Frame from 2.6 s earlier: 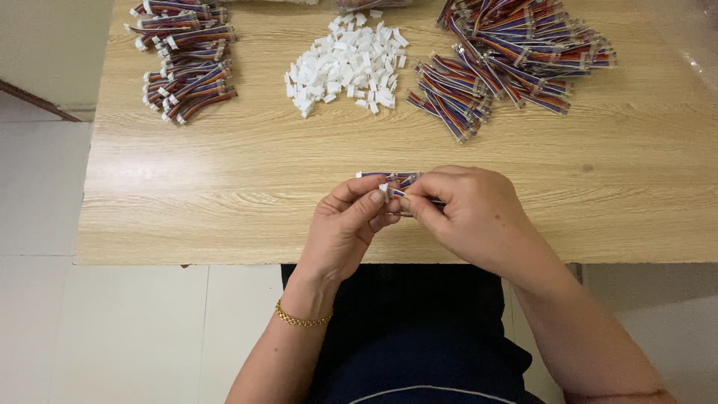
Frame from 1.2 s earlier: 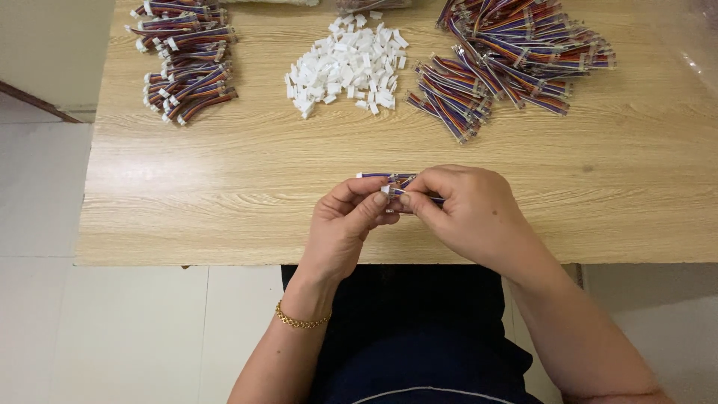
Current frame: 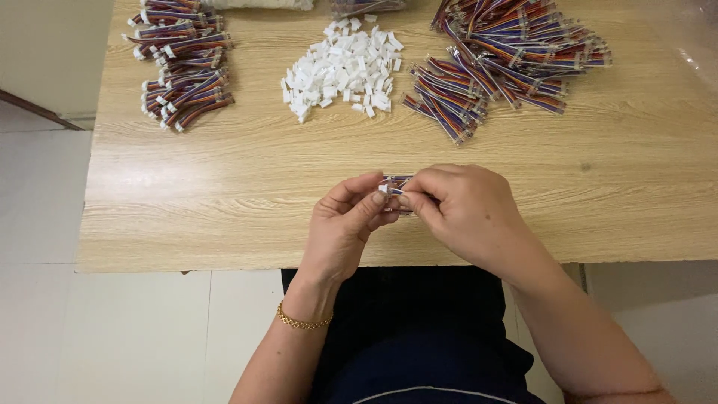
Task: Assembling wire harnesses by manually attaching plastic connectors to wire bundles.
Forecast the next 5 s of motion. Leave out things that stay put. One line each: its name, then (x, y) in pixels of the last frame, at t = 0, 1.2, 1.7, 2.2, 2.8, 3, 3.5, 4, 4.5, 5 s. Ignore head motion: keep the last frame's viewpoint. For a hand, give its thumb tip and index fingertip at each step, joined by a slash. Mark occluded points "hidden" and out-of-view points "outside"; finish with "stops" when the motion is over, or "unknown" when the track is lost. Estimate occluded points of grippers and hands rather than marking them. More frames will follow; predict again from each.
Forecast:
right hand: (409, 192)/(414, 201) (403, 198)/(402, 202) (402, 200)/(405, 202) (404, 194)/(410, 203) (403, 197)/(411, 206) (400, 192)/(407, 200) (397, 202)/(411, 207) (396, 198)/(409, 203) (399, 200)/(401, 206) (400, 203)/(407, 210)

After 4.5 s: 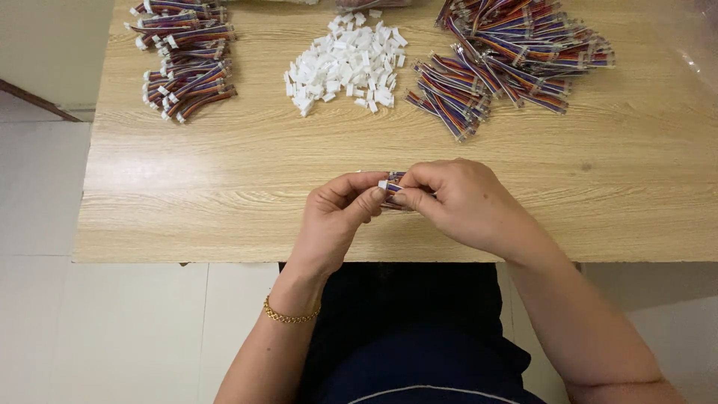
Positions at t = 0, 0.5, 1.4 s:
white plastic connector: (383, 185) (384, 195) (374, 167)
multicolored wire bundle: (399, 189) (398, 196) (404, 174)
left hand: (384, 189)/(385, 175) (391, 199)/(390, 185) (371, 174)/(376, 159)
right hand: (403, 196)/(405, 202) (404, 199)/(411, 206) (395, 182)/(404, 193)

